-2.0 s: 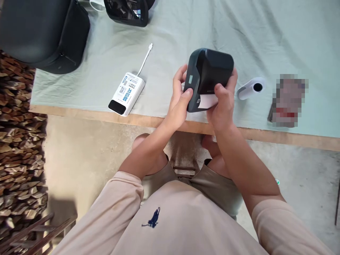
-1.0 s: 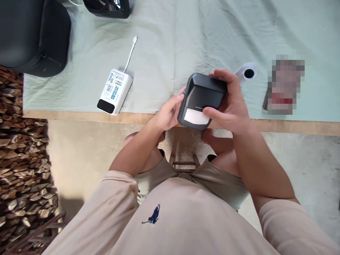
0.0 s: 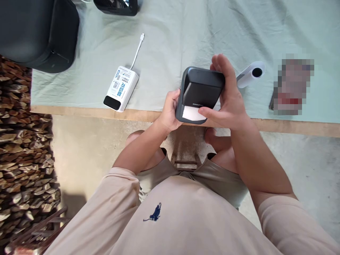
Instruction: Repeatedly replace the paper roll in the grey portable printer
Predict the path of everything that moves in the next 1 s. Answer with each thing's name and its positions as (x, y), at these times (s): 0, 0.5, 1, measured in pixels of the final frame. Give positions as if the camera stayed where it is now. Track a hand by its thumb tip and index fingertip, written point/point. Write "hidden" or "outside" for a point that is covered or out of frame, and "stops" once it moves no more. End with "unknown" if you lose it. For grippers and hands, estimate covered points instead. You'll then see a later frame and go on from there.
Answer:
white paper roll with narrow core: (194, 113) (195, 111) (198, 92)
left hand: (173, 80)/(199, 94) (171, 75)/(200, 93) (175, 79)/(195, 86)
right hand: (194, 111)/(204, 58) (198, 108)/(214, 61) (228, 65)/(224, 69)

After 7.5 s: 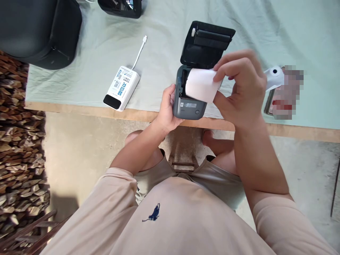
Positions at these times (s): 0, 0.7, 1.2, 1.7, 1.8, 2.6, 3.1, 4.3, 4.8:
grey portable printer: (192, 91) (194, 92) (193, 91) (192, 92) (193, 92) (193, 93) (191, 87) (210, 98) (205, 95)
white paper roll with wide black core: (202, 84) (201, 86) (194, 86) (195, 85) (197, 86) (196, 86) (188, 88) (207, 107) (201, 113)
left hand: (171, 78)/(190, 86) (173, 79)/(192, 88) (169, 77)/(191, 89) (173, 82)/(192, 90) (175, 82)/(193, 91) (173, 82)/(194, 88) (178, 83)/(187, 86) (205, 113)/(198, 89) (201, 104)/(192, 84)
right hand: (207, 86)/(206, 83) (212, 85)/(213, 91) (204, 90)/(199, 86) (191, 91)/(192, 86) (192, 94)/(192, 84) (200, 89)/(192, 89) (191, 93)/(188, 102) (256, 69)/(234, 67) (207, 101)/(214, 70)

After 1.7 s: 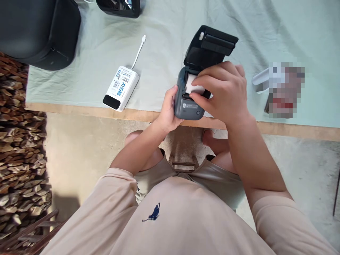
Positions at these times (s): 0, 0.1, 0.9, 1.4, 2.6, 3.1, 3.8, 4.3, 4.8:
grey portable printer: (192, 91) (193, 91) (192, 93) (191, 86) (209, 98) (204, 94) (201, 94) (198, 93) (198, 91)
white paper roll with wide black core: (194, 84) (197, 86) (195, 86) (187, 88) (209, 106) (203, 113) (198, 112) (194, 112) (194, 107)
left hand: (172, 82)/(192, 90) (174, 81)/(192, 90) (173, 81)/(193, 87) (177, 82)/(186, 86) (205, 113)/(197, 88) (200, 104)/(192, 83) (182, 85)/(196, 89) (174, 81)/(185, 91) (175, 83)/(186, 90)
right hand: (191, 91)/(191, 86) (192, 93)/(191, 84) (199, 88)/(191, 89) (190, 93)/(187, 101) (255, 68)/(234, 66) (207, 101)/(214, 69) (205, 98)/(209, 68) (206, 96)/(207, 67) (202, 99)/(217, 82)

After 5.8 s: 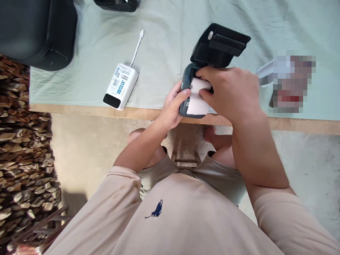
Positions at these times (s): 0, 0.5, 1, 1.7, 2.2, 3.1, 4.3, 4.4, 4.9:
grey portable printer: (199, 88) (191, 83) (192, 83) stops
white paper roll with wide black core: (199, 91) (238, 60) (241, 59) (231, 66) stops
white paper roll with narrow core: (274, 69) (274, 69) (274, 69) (274, 69) (274, 66) (279, 43) (193, 83) (191, 82) (190, 85)
left hand: (190, 84)/(191, 84) (174, 78)/(183, 83) (176, 74)/(185, 81) (177, 76)/(185, 81) (181, 75)/(188, 82) (183, 78)/(187, 83) (185, 76)/(187, 83) (178, 71)/(186, 84) (188, 82)/(185, 87)
right hand: (202, 93)/(200, 83) (240, 52)/(227, 52) (219, 65)/(227, 58) (266, 75)/(294, 50) (263, 78)/(281, 57) (252, 58)/(297, 13) (194, 79)/(192, 87) (194, 79)/(190, 90) (187, 94)/(186, 98)

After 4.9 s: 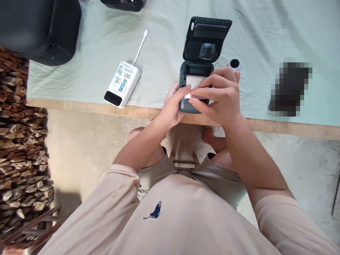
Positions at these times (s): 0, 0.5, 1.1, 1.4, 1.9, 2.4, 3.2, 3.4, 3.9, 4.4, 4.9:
grey portable printer: (196, 84) (201, 84) (203, 84) (203, 85) (198, 88) (199, 87) (197, 88) (196, 88) (200, 84) (198, 86) (200, 92)
white paper roll with narrow core: (195, 84) (202, 89) (201, 98) (201, 103) (197, 105) (196, 103) (194, 105) (193, 104) (197, 91) (198, 88) (202, 93)
left hand: (191, 83)/(187, 87) (198, 93)/(193, 86) (197, 102)/(194, 86) (200, 100)/(193, 84) (192, 82)/(194, 84) (180, 74)/(195, 78) (177, 76)/(186, 89) (177, 76)/(183, 90) (176, 75)/(191, 84) (183, 81)/(192, 87) (194, 87)/(195, 87)
right hand: (190, 94)/(189, 98) (240, 64)/(245, 44) (222, 70)/(222, 51) (212, 85)/(212, 57) (202, 88)/(204, 65) (206, 86)/(204, 64) unknown

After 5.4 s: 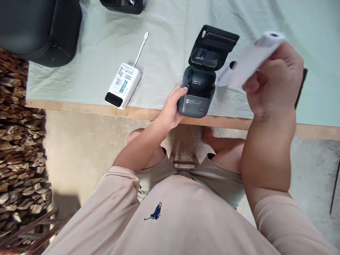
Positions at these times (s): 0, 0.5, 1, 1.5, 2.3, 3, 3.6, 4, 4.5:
white paper roll with wide black core: (226, 73) (226, 73) (226, 73) (226, 73) (232, 68) (228, 63) (204, 86) (197, 86) (201, 90)
white paper roll with narrow core: (257, 57) (270, 62) (264, 66) (260, 70) (263, 70) stops
left hand: (188, 84)/(189, 90) (184, 82)/(189, 89) (183, 83)/(189, 89) (182, 81)/(189, 87) (182, 84)/(188, 88) (186, 83)/(188, 90) (193, 86)/(194, 88) (182, 81)/(189, 88) (196, 91)/(193, 87)
right hand: (251, 70)/(253, 53) (261, 67)/(272, 61) unknown

